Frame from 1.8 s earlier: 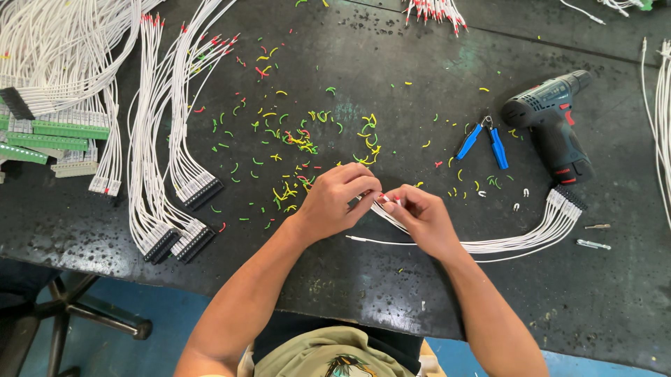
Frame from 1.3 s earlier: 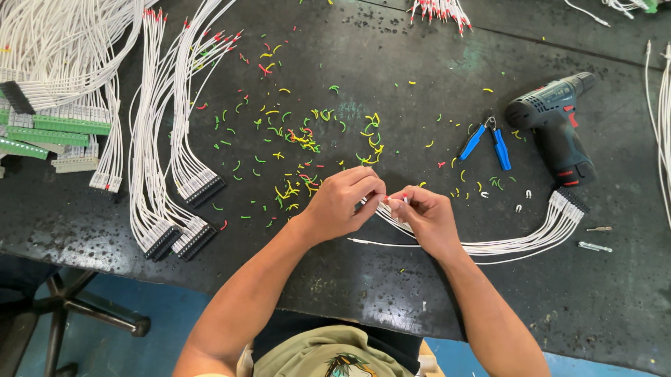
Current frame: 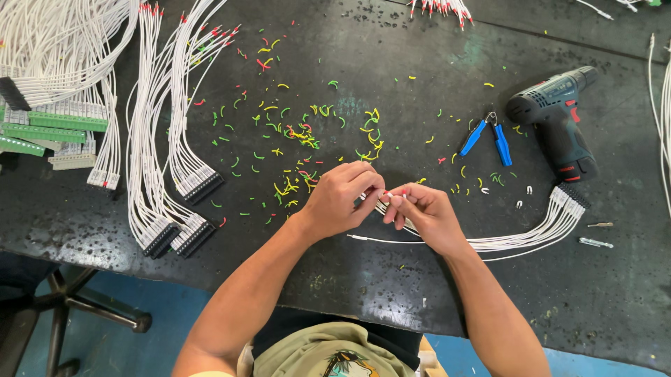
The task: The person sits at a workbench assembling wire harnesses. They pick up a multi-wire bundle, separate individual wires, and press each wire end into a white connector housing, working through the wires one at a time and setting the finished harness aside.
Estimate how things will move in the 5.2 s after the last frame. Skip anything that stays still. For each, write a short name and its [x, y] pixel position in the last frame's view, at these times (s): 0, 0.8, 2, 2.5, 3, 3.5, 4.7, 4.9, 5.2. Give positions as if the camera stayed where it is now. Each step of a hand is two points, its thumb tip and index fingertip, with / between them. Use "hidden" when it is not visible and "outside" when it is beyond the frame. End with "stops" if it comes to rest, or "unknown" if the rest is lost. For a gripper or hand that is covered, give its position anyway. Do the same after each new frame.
left hand: [378, 194]/[377, 190] [382, 197]/[388, 181] [382, 193]/[381, 187] [381, 192]/[380, 183] [382, 192]/[384, 186] [385, 192]/[382, 188] [384, 194]/[382, 192] [386, 196]/[384, 192] [374, 189]/[379, 175]
right hand: [394, 198]/[383, 201] [388, 203]/[379, 201] [415, 230]/[429, 224] [411, 209]/[412, 205] [402, 197]/[400, 195] [400, 198]/[399, 197] [400, 197]/[394, 198] [401, 197]/[393, 200] [408, 185]/[408, 174]

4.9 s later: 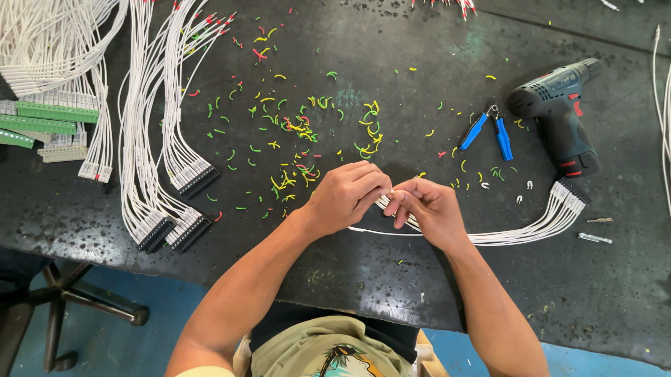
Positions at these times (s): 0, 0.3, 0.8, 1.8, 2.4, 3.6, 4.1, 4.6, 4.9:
white wire harness with black connector: [477, 239] [478, 240] [477, 240] [476, 241] [459, 233] hidden outside hidden hidden
left hand: [385, 191]/[383, 187] [373, 184]/[378, 170] [370, 185]/[368, 182] [382, 191]/[378, 187] [377, 170]/[382, 154] [377, 151]/[383, 141] [376, 140]/[378, 134] [230, 138]/[218, 119] [222, 166]/[207, 153]
right hand: [400, 193]/[391, 195] [407, 180]/[407, 169] [388, 207]/[396, 201] [394, 194]/[388, 196] [512, 160]/[520, 152] unknown

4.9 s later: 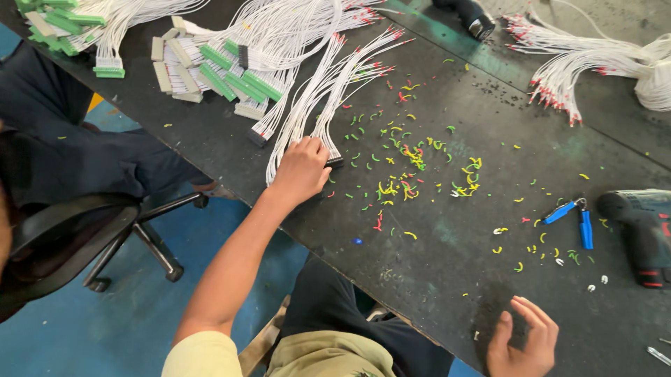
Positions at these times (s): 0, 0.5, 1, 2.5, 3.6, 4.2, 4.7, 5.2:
white wire harness with black connector and red tips: [334, 97] [387, 174] [406, 188] [555, 297] [527, 285] [536, 308] [553, 316] [558, 314]
left hand: [329, 172]/[324, 159] [447, 277]/[445, 267] [469, 249]/[474, 236] [443, 258]/[426, 246] [471, 201]/[456, 209] [466, 209]/[480, 215] [465, 224]/[462, 223] [458, 232]/[461, 226]
right hand: [508, 315]/[515, 309] [449, 277]/[456, 250] [490, 252]/[504, 226] outside [453, 240]/[461, 232] [451, 250]/[456, 247] [470, 241]/[470, 244] [471, 241]/[470, 239]

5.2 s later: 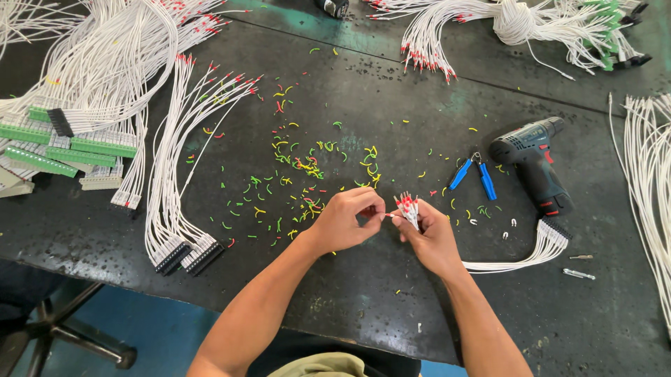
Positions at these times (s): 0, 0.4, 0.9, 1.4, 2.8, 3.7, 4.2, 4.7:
left hand: [378, 218]/[378, 211] [382, 215]/[381, 210] [381, 217]/[381, 215] [384, 205]/[383, 202] [379, 218]/[378, 215] [381, 220]/[380, 217] [384, 201]/[385, 197] [381, 204]/[381, 201]
right hand: [395, 219]/[394, 217] [398, 215]/[393, 223] [394, 217]/[393, 223] [390, 223]/[387, 227] [399, 212]/[390, 226] [393, 215]/[393, 221] [391, 217]/[384, 228] [395, 214]/[394, 220]

